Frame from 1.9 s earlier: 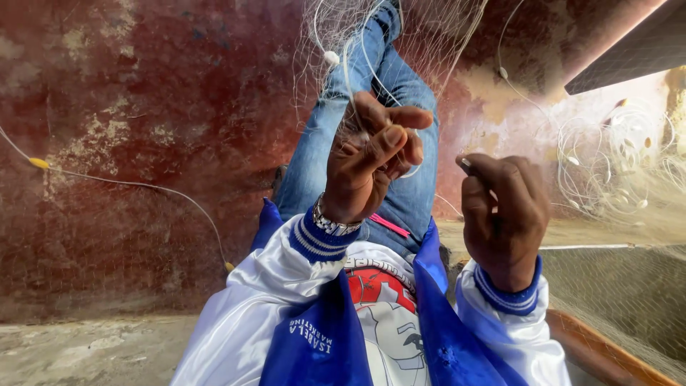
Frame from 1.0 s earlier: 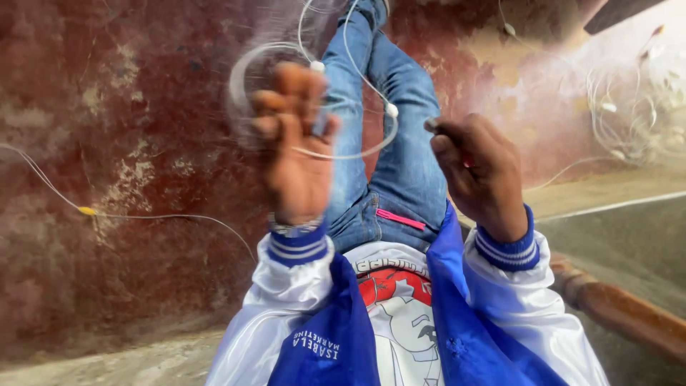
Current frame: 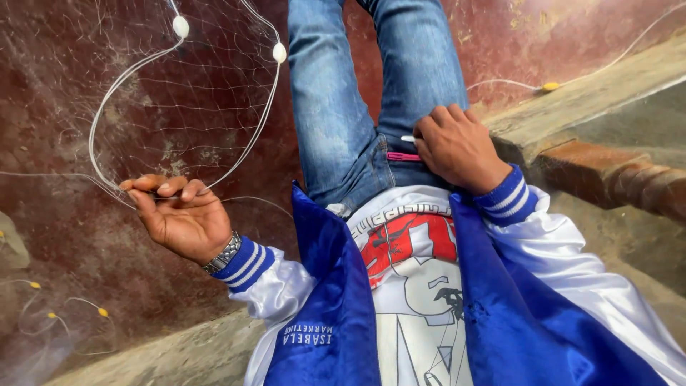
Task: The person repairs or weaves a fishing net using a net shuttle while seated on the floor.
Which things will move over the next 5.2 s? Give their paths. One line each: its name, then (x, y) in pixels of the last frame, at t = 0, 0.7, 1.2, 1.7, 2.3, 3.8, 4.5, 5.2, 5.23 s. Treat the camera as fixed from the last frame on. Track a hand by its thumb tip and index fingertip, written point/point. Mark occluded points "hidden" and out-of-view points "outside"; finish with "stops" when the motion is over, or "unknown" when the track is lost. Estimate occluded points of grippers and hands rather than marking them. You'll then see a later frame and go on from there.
fishing net with white cord and floats: (188, 118) (182, 117) (174, 141) (268, 95) (283, 89) (294, 54) (290, 69) (339, 35) (337, 36)
pink-handled scissors: (427, 145) (440, 143) (408, 166) stops
left hand: (135, 196)/(130, 182) (126, 225)/(121, 204) (121, 275)/(93, 266) (166, 195)/(156, 184) (198, 166)/(194, 159) (211, 157)/(230, 145) (141, 195)/(152, 193) (192, 131)/(220, 121) (217, 118)/(248, 108)
right hand: (414, 144)/(426, 133) (390, 165)/(396, 155) (349, 127)/(337, 137) (378, 84)/(376, 75) (398, 125)/(402, 117) (401, 46)/(404, 39) (554, 35)/(565, 38) (476, 95)/(474, 86) (465, 100)/(463, 91)

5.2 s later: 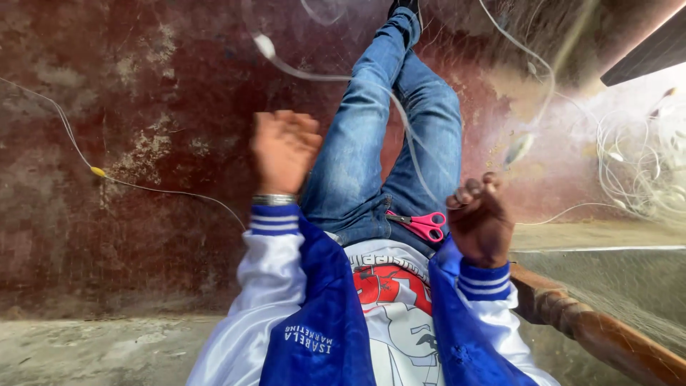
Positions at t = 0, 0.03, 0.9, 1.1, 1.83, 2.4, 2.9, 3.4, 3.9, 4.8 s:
fishing net with white cord and floats: (413, 107) (412, 107) (377, 111) (372, 114) (356, 123) (392, 121) (397, 124) (358, 112) (360, 104) (404, 104)
left hand: (261, 114)/(288, 119) (289, 116)/(317, 121) (279, 134)/(296, 140) (261, 130)/(280, 130) (240, 130)/(257, 129) (353, 143)/(356, 136) (328, 142)/(354, 146) (249, 129)/(263, 129) (242, 125)/(253, 121) (347, 169)/(380, 161)
right hand: (490, 188)/(490, 182) (482, 188)/(482, 182) (471, 157)/(453, 143) (470, 169)/(460, 155) (450, 181)/(451, 167) (430, 185)/(436, 169) (427, 188)/(433, 171) (463, 183)/(467, 170) (455, 185)/(457, 171) (458, 155)/(456, 149)

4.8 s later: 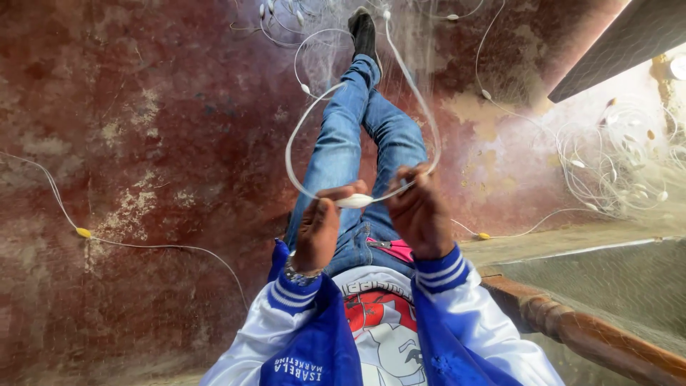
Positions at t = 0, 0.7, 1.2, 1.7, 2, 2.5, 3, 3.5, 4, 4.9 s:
fishing net with white cord and floats: (364, 139) (351, 133) (371, 138) (351, 134) (342, 132) (339, 125) (334, 123) (377, 108) (356, 124) (381, 140)
left hand: (320, 202)/(350, 192) (132, 194)/(146, 184) (188, 162)/(202, 158) (185, 164)/(198, 161) (179, 166)/(190, 161) (166, 175)/(176, 165) (157, 175)/(170, 162) (357, 178)/(379, 170) (281, 174)/(297, 178) (300, 164)/(313, 154)
right hand: (420, 178)/(417, 174) (546, 165)/(547, 168) (560, 190)/(555, 191) (555, 186)/(549, 191) (555, 185)/(547, 192) (537, 181)/(529, 186) (520, 186)/(515, 184) (398, 193)/(402, 189) (453, 160)/(452, 152) (454, 192)/(447, 179)

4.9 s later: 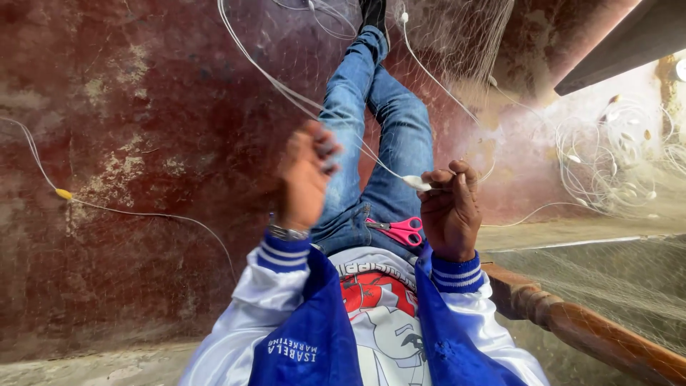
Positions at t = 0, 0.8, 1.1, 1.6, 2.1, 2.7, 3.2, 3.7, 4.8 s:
fishing net with white cord and floats: (391, 118) (398, 119) (374, 122) (366, 119) (370, 120) (368, 113) (358, 109) (352, 103) (352, 137)
left hand: (305, 138)/(319, 128) (333, 152)/(337, 157) (223, 146)/(227, 141) (159, 125)/(160, 118) (169, 114)/(174, 110) (163, 114)/(167, 110) (165, 114)/(171, 111) (116, 103)/(127, 95) (251, 152)/(262, 151)
right hand: (462, 179)/(457, 165) (479, 174)/(475, 163) (521, 171)/(524, 166) (579, 196)/(585, 199) (586, 206)/(576, 208) (566, 206)/(552, 206) (549, 218)/(550, 213) (524, 198)/(520, 203) (416, 192)/(421, 182)

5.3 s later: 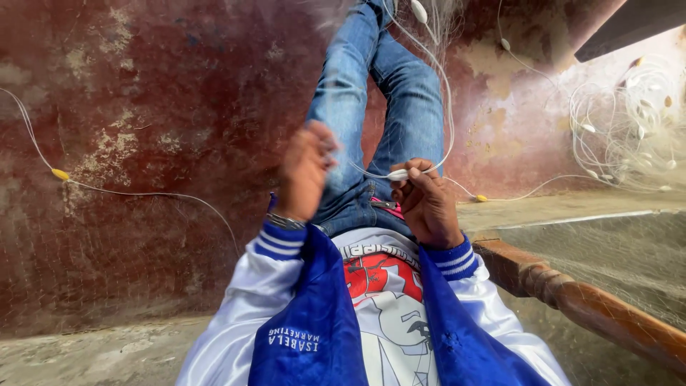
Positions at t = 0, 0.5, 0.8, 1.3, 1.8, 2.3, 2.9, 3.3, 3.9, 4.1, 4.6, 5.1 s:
fishing net with white cord and floats: (397, 102) (378, 106) (359, 114) (332, 118) (353, 117) (343, 120) (329, 125) (321, 115) (405, 99) (389, 107) (343, 121) (315, 115)
left hand: (305, 136)/(325, 131) (286, 154)/(318, 157) (150, 151)/(169, 143) (144, 147)/(141, 140) (150, 142)/(146, 130) (128, 150)/(126, 139) (119, 150)/(115, 144) (115, 149)/(112, 143) (230, 133)/(222, 122) (347, 172)/(358, 156) (238, 137)/(250, 133) (198, 139)/(204, 124)
right hand: (413, 171)/(410, 164) (493, 144)/(494, 140) (558, 148)/(559, 148) (496, 153)/(487, 141) (587, 159)/(588, 158) (547, 163)/(534, 159) (522, 185)/(521, 169) (512, 178)/(513, 182) (434, 170)/(438, 154) (404, 169)/(411, 150) (400, 169)/(411, 159) (390, 169)/(396, 166)

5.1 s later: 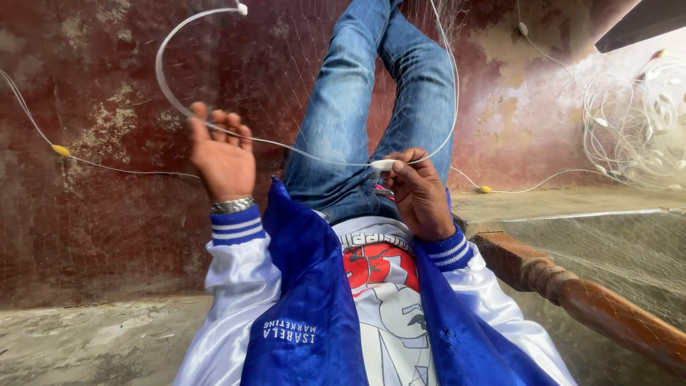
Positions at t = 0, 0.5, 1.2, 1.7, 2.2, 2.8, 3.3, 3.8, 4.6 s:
fishing net with white cord and floats: (322, 102) (376, 104) (355, 97) (351, 102) (351, 82) (377, 110) (368, 109) (363, 110) (361, 101)
left hand: (198, 122)/(205, 107) (357, 163)/(376, 149) (168, 131)/(188, 134) (45, 179)/(59, 169) (82, 153)/(101, 151) (103, 142)/(120, 142) (120, 144)/(134, 141) (114, 146)/(128, 142) (97, 147)/(111, 144)
right hand: (397, 162)/(404, 158) (399, 166)/(404, 160) (500, 141)/(506, 139) (603, 139)/(613, 137) (616, 127)/(589, 110) (664, 166)/(664, 144) (603, 155)/(586, 161) (611, 165)/(600, 154) (596, 162)/(591, 151)

